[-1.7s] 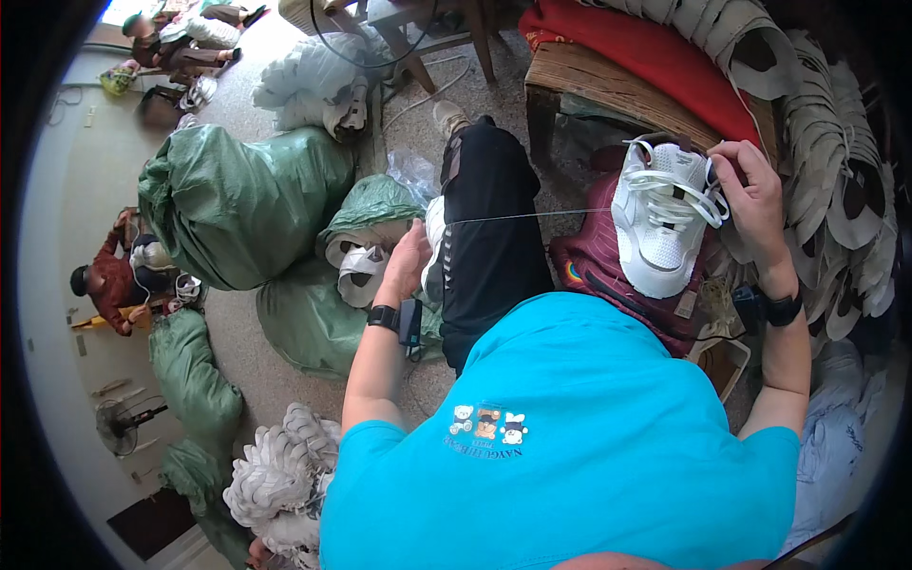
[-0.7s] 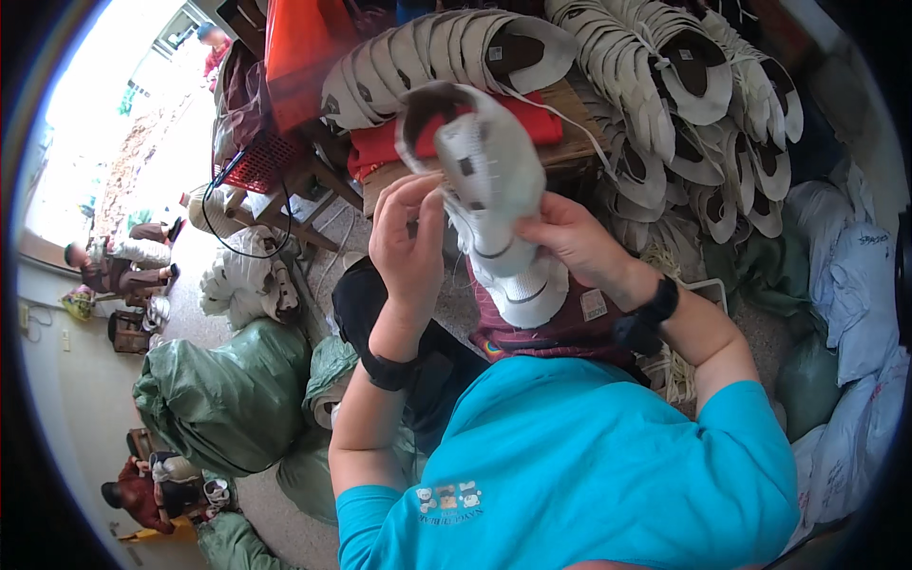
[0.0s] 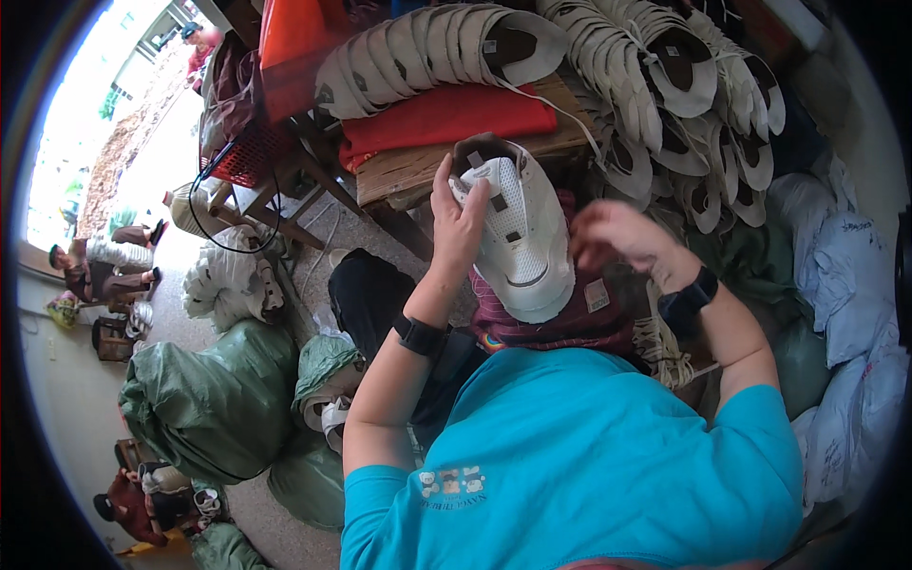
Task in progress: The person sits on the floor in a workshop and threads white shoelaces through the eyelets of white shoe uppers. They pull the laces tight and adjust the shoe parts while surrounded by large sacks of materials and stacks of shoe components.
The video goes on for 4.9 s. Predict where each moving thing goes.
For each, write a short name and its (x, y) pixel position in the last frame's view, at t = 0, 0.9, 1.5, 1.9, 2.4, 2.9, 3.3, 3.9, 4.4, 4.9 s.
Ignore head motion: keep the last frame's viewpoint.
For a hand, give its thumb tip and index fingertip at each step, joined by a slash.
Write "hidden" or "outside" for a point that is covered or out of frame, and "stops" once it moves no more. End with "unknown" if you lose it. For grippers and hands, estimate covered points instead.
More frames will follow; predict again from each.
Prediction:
white shoe upper with brown tabs: (516, 232) (538, 226) (527, 221) (522, 228) (525, 226) (531, 230) (520, 214) stops
white shoelace: hidden hidden hidden hidden (659, 292) (668, 278) (579, 239) (538, 224) (555, 237) (519, 252)
left hand: (482, 185)/(452, 162) (518, 178)/(494, 163) (509, 194)/(478, 162) (498, 196)/(469, 171) (503, 199)/(468, 172) (512, 218)/(460, 185) (580, 255)/(587, 220) (454, 255)/(465, 258) (539, 257)/(547, 264) (519, 256)/(519, 270)
right hand: (578, 231)/(572, 227) (538, 153)/(544, 149) (652, 260)/(648, 267) (648, 327)/(650, 330) (658, 289)/(661, 297) (669, 261)/(664, 265) (588, 243)/(579, 248) (617, 194)/(611, 201) (584, 212)/(566, 208) (528, 254)/(525, 251)

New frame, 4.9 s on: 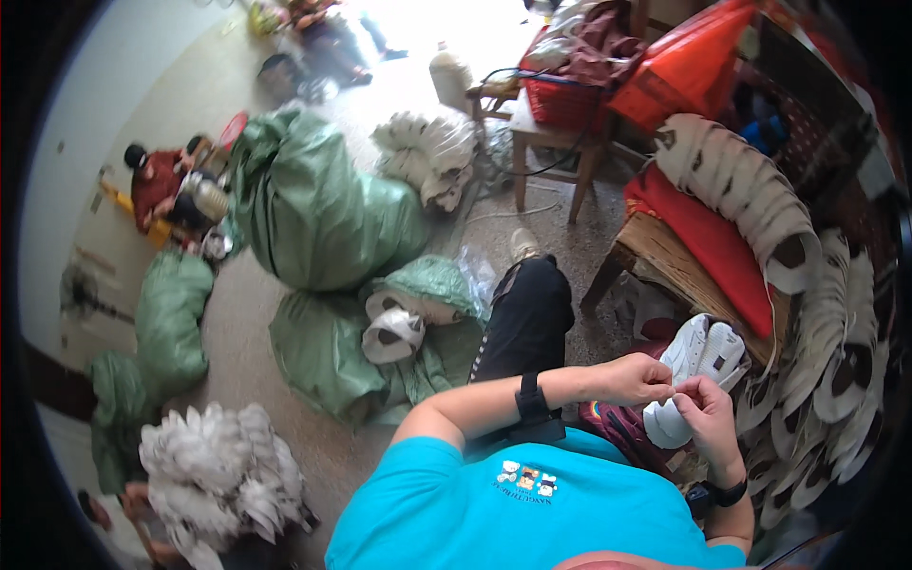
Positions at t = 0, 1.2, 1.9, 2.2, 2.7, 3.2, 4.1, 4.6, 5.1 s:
white shoe upper with brown tabs: (698, 363) (698, 363) (705, 377) (707, 377) (706, 378) stops
white shoelace: (674, 390) (688, 389) (697, 391) (697, 391) (692, 387) (694, 391) (691, 385) (694, 387) (678, 373)
left hand: (673, 394)/(660, 400) (658, 386)/(658, 383) (676, 397)/(695, 379) (675, 399)/(693, 382) (677, 403)/(690, 374) (673, 402)/(684, 378) (680, 380)/(691, 370) (682, 380)/(689, 378) (533, 231)/(532, 223)
right hand: (678, 398)/(678, 394) (704, 399)/(709, 396) (701, 398)/(708, 398) (701, 397)/(709, 398) (696, 392)/(700, 391) (696, 396)/(705, 388) (695, 390)/(697, 386) (696, 392)/(698, 386) (701, 420)/(708, 411)

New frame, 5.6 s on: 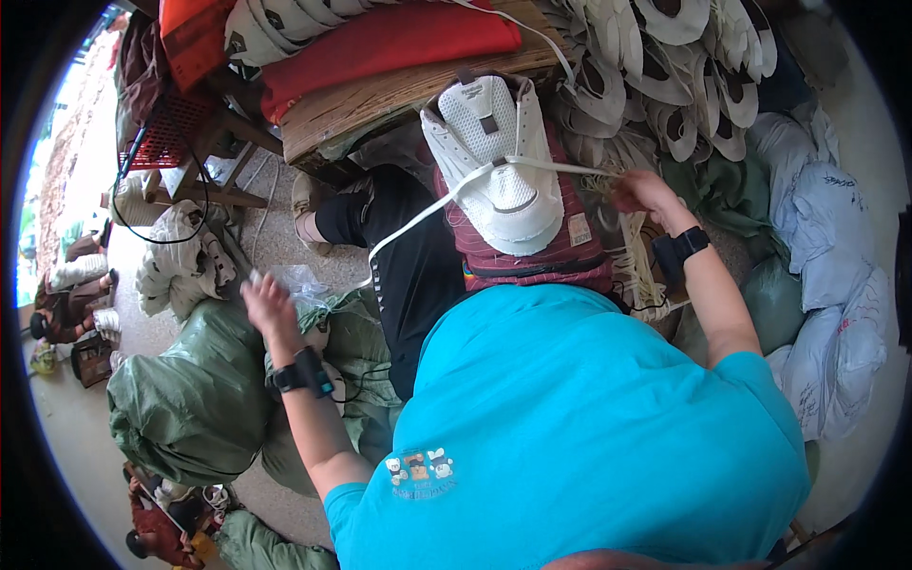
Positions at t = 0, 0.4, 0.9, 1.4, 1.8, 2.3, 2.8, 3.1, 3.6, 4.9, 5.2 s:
white shoelace: (496, 162) (488, 161) (491, 164) (490, 165) (485, 169) (486, 167) (486, 166) (490, 165) (494, 159) (496, 141) (623, 244)
left hand: (252, 281)/(260, 272) (433, 182)/(451, 185) (459, 183)/(473, 195) (465, 183)/(482, 199) (465, 182)/(476, 202) (467, 185)/(461, 194) (450, 189)/(450, 163) (469, 177)/(454, 167) (473, 124)/(473, 133) (442, 128)/(454, 109) (602, 250)/(603, 267)
right hand: (618, 184)/(612, 185) (692, 201)/(688, 194) (598, 144)/(588, 129) (522, 156)/(523, 152) (515, 164)/(508, 142) (522, 170)/(510, 146) (527, 158)/(507, 134) (522, 161)/(509, 136) (516, 154)/(519, 134) (515, 9)/(497, 3) unknown

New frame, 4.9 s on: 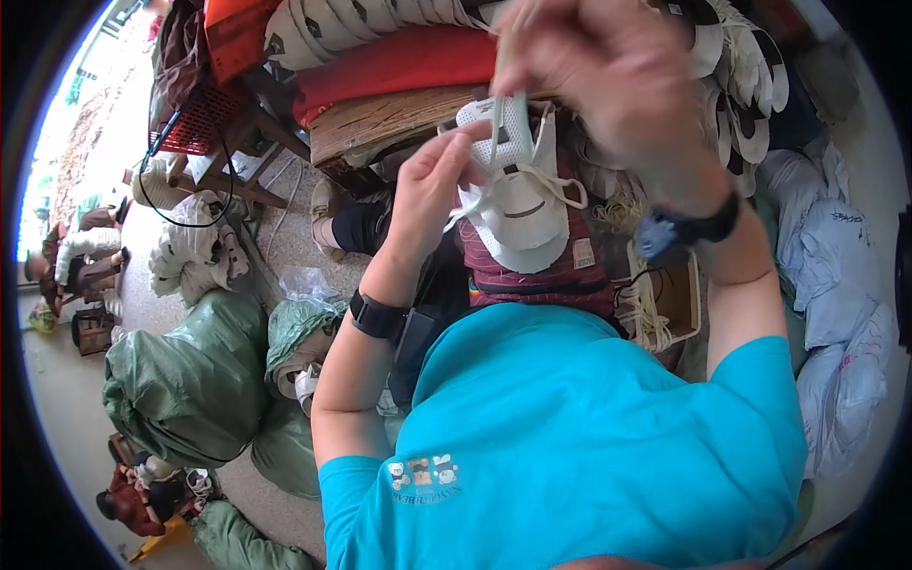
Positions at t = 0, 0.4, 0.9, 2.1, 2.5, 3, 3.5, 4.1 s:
white shoelace: (510, 160) (602, 256) (495, 175) (458, 139) (466, 139) (466, 135) (431, 115) (506, 169)
left hand: (468, 144)/(482, 127) (589, 264)/(593, 283) (426, 143)/(448, 172) (314, 35)/(372, 45) (338, 32)/(391, 51) (280, 44)/(340, 60) (214, 88)/(259, 58) (211, 241)/(214, 241)

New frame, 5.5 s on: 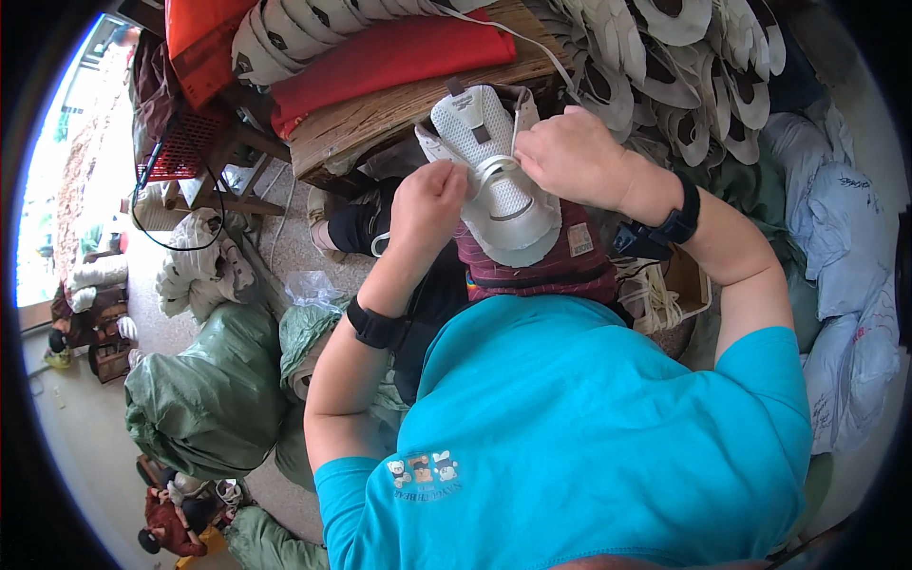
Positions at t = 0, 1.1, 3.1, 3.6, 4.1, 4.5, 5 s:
white shoelace: (492, 165) (493, 161) hidden hidden (482, 149) (460, 153) (480, 153)
left hand: (464, 173)/(462, 187) (463, 165)/(449, 163) (451, 201)/(444, 192) (473, 181)/(477, 158) (273, 120)/(318, 120) (268, 156)/(299, 161) (201, 198)/(216, 182)
right hand: (528, 162)/(537, 153) (501, 135)/(515, 136) unknown

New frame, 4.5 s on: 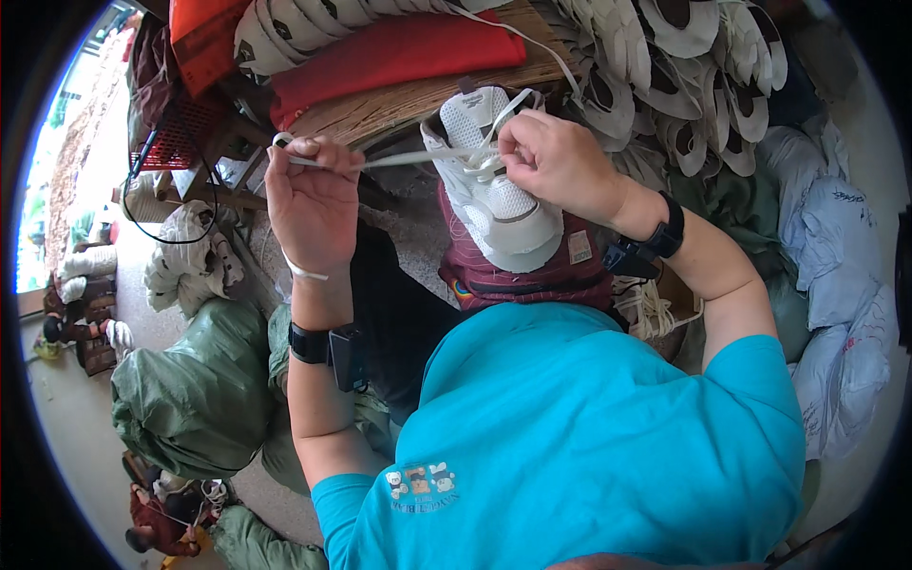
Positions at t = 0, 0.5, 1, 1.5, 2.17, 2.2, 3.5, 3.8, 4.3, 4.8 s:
white shoelace: (467, 155) (487, 156) (497, 156) (497, 161) (496, 164) (495, 164) (497, 162) (496, 163) (484, 166) (493, 156)
left hand: (268, 150)/(301, 155) (195, 191)/(212, 174) (211, 195)/(220, 177) (447, 161)/(455, 163) (454, 170)/(455, 178) (455, 171)/(455, 179) (451, 165)/(449, 142) (467, 163)/(450, 160) (455, 120)/(451, 128) (478, 152)/(473, 139)
right hand: (509, 160)/(513, 150) (728, 34)/(716, 22) (713, 73)/(717, 63) (542, 146)/(538, 153) (534, 146)/(545, 146) (533, 148)/(543, 146) (515, 123)/(520, 131) (509, 127)/(510, 129) (513, 125)/(511, 116) (509, 136)/(504, 126)

